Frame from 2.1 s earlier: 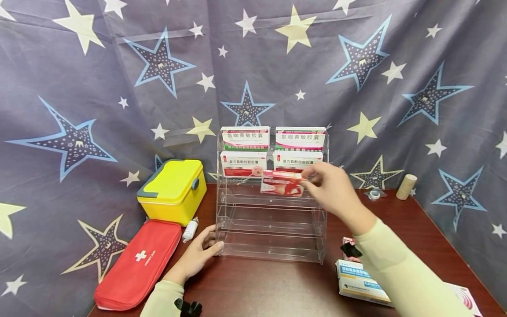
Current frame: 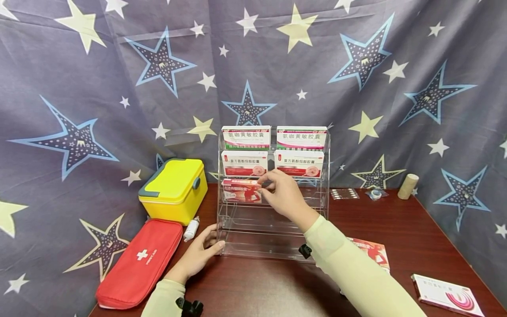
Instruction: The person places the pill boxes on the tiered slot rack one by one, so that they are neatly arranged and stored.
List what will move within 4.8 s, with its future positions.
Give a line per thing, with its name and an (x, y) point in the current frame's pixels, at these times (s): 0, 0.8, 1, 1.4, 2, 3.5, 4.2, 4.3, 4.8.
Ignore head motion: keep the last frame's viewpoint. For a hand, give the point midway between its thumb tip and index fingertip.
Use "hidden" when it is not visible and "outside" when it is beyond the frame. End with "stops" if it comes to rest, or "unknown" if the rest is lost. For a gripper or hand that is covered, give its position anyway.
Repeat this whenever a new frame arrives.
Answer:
red pill box: (370, 253) (370, 253) (370, 253) (370, 253) (367, 253) (370, 247) (380, 200) (375, 185) (305, 173)
right hand: (253, 187) (308, 188) (347, 205) (372, 237) (374, 249) (378, 243) (391, 208) (390, 195) (323, 174)

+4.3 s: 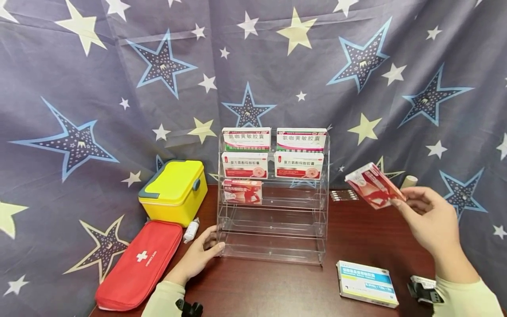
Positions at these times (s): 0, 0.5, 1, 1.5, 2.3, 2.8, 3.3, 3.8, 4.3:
red pill box: (375, 186) (305, 174) (295, 192) stops
white pill box with pink arcs: (425, 285) (425, 285) (425, 285) (425, 285) (425, 285) (425, 285) (425, 285) (425, 285) (447, 290)
right hand: (389, 196) (323, 175) (307, 187) (307, 189) (307, 189) (310, 190) (368, 220) (419, 273) (421, 283)

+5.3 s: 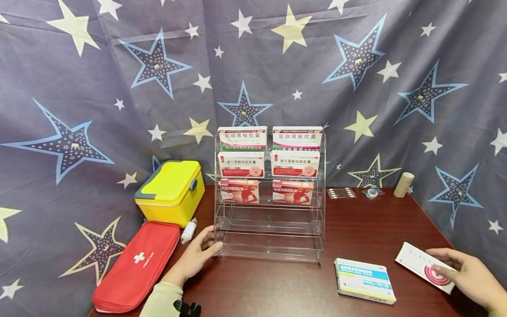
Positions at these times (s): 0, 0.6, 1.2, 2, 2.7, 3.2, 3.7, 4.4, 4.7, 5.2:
white pill box with pink arcs: (426, 268) (422, 262) (419, 254) (336, 197) (240, 216) stops
right hand: (422, 258) (422, 257) (422, 252) (351, 202) (247, 213) (243, 216) (251, 214) (354, 241) (365, 255) (369, 269)

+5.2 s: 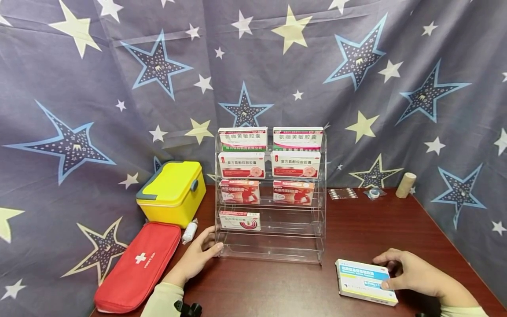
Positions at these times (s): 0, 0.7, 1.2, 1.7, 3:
blue and white pill box: (366, 283) (367, 283) (371, 273) (387, 217) hidden
right hand: (371, 271) (374, 274) (378, 262) (400, 221) unknown

